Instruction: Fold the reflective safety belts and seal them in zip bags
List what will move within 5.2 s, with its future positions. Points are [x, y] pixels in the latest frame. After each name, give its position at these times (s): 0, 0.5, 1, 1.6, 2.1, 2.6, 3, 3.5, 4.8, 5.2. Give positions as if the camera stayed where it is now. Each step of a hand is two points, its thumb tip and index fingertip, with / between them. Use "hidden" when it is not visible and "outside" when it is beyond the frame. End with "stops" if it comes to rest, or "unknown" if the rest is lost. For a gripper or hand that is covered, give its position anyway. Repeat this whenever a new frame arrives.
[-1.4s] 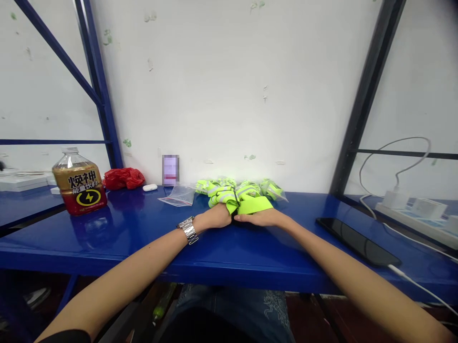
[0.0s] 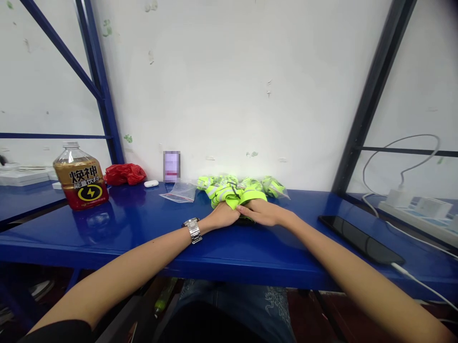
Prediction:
neon yellow reflective safety belt: [235, 198] [232, 199] [237, 205] [240, 206] [235, 200] [236, 209] [234, 205] [232, 203] [234, 205] [233, 201]
left hand: [240, 209]/[247, 208] [242, 209]/[249, 210] [241, 213]/[237, 206] [237, 215]/[235, 213] [235, 213]/[232, 214] [234, 206]/[234, 203] [233, 208]/[230, 212] [233, 216]/[231, 214] [226, 206]/[230, 207] [229, 215]/[227, 207]
right hand: [236, 211]/[254, 222] [238, 212]/[241, 213] [238, 203]/[231, 201] [240, 231]/[233, 205] [238, 211]/[236, 209] [239, 201]/[241, 205] [236, 217]/[235, 212] [239, 215]/[238, 208] [238, 199]/[243, 204] [235, 205]/[238, 200]

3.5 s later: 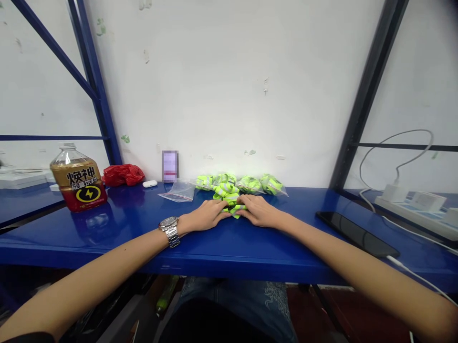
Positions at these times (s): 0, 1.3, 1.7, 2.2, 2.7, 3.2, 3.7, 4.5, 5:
left hand: [231, 214]/[230, 211] [225, 204]/[229, 205] [229, 213]/[226, 205] [219, 204]/[220, 208] [224, 200]/[225, 200] [222, 200]/[230, 200] [222, 198]/[230, 194] [236, 210]/[233, 201] [237, 206]/[225, 208]
right hand: [237, 212]/[237, 206] [237, 197]/[242, 202] [234, 203]/[237, 198] [231, 203]/[247, 208] [234, 196]/[242, 202] [228, 217]/[227, 197] [231, 211]/[230, 196] [234, 209]/[234, 199] [230, 211]/[234, 199]

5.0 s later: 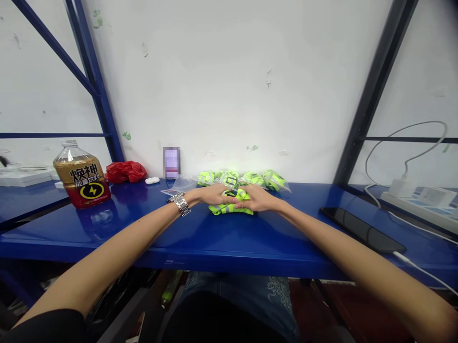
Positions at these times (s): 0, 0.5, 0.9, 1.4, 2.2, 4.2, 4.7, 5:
neon yellow reflective safety belt: [232, 203] [236, 202] [242, 203] [236, 202] [231, 197] [234, 185] [229, 178] [233, 183]
left hand: [239, 201]/[227, 204] [232, 188]/[233, 195] [243, 207]/[246, 188] [240, 216]/[241, 191] [226, 212]/[231, 194] [246, 179]/[242, 174] [234, 186]/[224, 170] [231, 193]/[228, 172]
right hand: [232, 207]/[236, 195] [234, 201]/[245, 193] [240, 199]/[244, 196] [235, 192]/[237, 190] [236, 208]/[234, 191] [243, 175]/[239, 165] [242, 172]/[239, 172] [235, 178]/[236, 171]

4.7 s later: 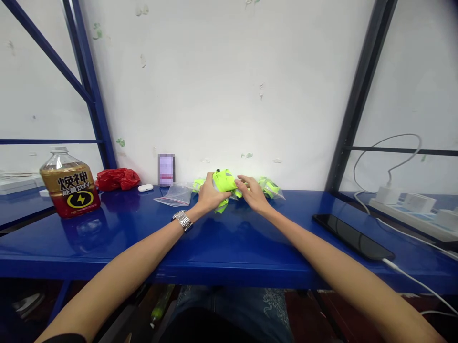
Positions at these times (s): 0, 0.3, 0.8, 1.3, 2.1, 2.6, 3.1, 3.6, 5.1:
neon yellow reflective safety belt: [225, 186] [229, 192] [237, 198] [235, 201] [240, 207] [241, 207] [240, 207] [240, 200] [235, 201]
clear plastic zip bag: [175, 195] [175, 195] [175, 195] [175, 195] [175, 195] [175, 195] [175, 195] [175, 195] [195, 203]
left hand: [229, 194]/[220, 178] [227, 201]/[224, 180] [235, 214]/[237, 183] [231, 216]/[237, 185] [227, 207]/[241, 192] [235, 218]/[246, 202] [235, 225]/[243, 207] [234, 215]/[241, 191] [214, 224]/[217, 201]
right hand: [237, 181]/[235, 180] [230, 186]/[231, 179] [231, 191]/[231, 187] [229, 193]/[229, 191] [235, 205]/[233, 199] unknown

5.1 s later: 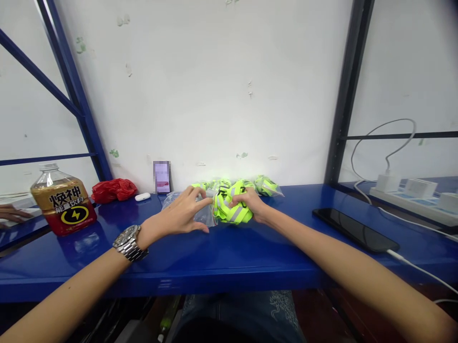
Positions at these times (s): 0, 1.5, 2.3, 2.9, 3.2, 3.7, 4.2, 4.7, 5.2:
clear plastic zip bag: [190, 210] [199, 207] [209, 200] [206, 203] [205, 204] [203, 202] [203, 201] [199, 205] [202, 206]
left hand: [212, 229]/[213, 205] [224, 216]/[218, 177] [225, 215]/[217, 187] [219, 199]/[218, 199] [216, 209]/[213, 208] [218, 200]/[215, 204] [226, 207]/[224, 203] [221, 221]/[226, 195] [226, 224]/[231, 192]
right hand: [231, 204]/[234, 200] [245, 194]/[236, 191] [239, 197]/[234, 191] [241, 197]/[239, 193] [240, 200]/[236, 195] [232, 200]/[235, 194] [232, 203]/[234, 199] [227, 210]/[229, 195] [222, 201]/[227, 195]

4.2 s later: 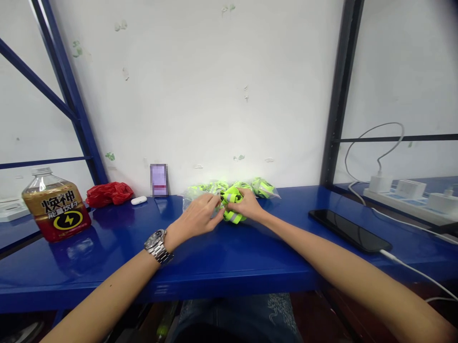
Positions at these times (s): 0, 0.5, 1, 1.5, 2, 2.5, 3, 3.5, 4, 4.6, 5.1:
neon yellow reflective safety belt: [233, 206] [230, 211] [230, 212] [230, 211] [225, 211] [224, 214] [224, 214] [228, 212] [226, 215] [216, 215] [217, 211]
clear plastic zip bag: [199, 205] [196, 209] [198, 210] [199, 210] [196, 211] [198, 212] [203, 210] [209, 210] [214, 213] [211, 215] [215, 211]
left hand: [223, 210]/[221, 206] [218, 224]/[223, 197] [223, 227]/[228, 195] [224, 228]/[226, 194] [221, 227]/[224, 192] [224, 223]/[229, 188] [227, 220]/[236, 190] [226, 224]/[231, 185] [230, 225]/[227, 188] [232, 224]/[240, 189] [222, 232]/[220, 188]
right hand: [229, 206]/[231, 201] [223, 213]/[226, 197] [219, 204]/[224, 198] [219, 205]/[222, 197] [220, 218]/[220, 203] [218, 220]/[221, 204] [223, 221]/[220, 202] [223, 221]/[221, 215] [221, 215]/[228, 219] [221, 208]/[226, 211] [222, 208]/[226, 208]

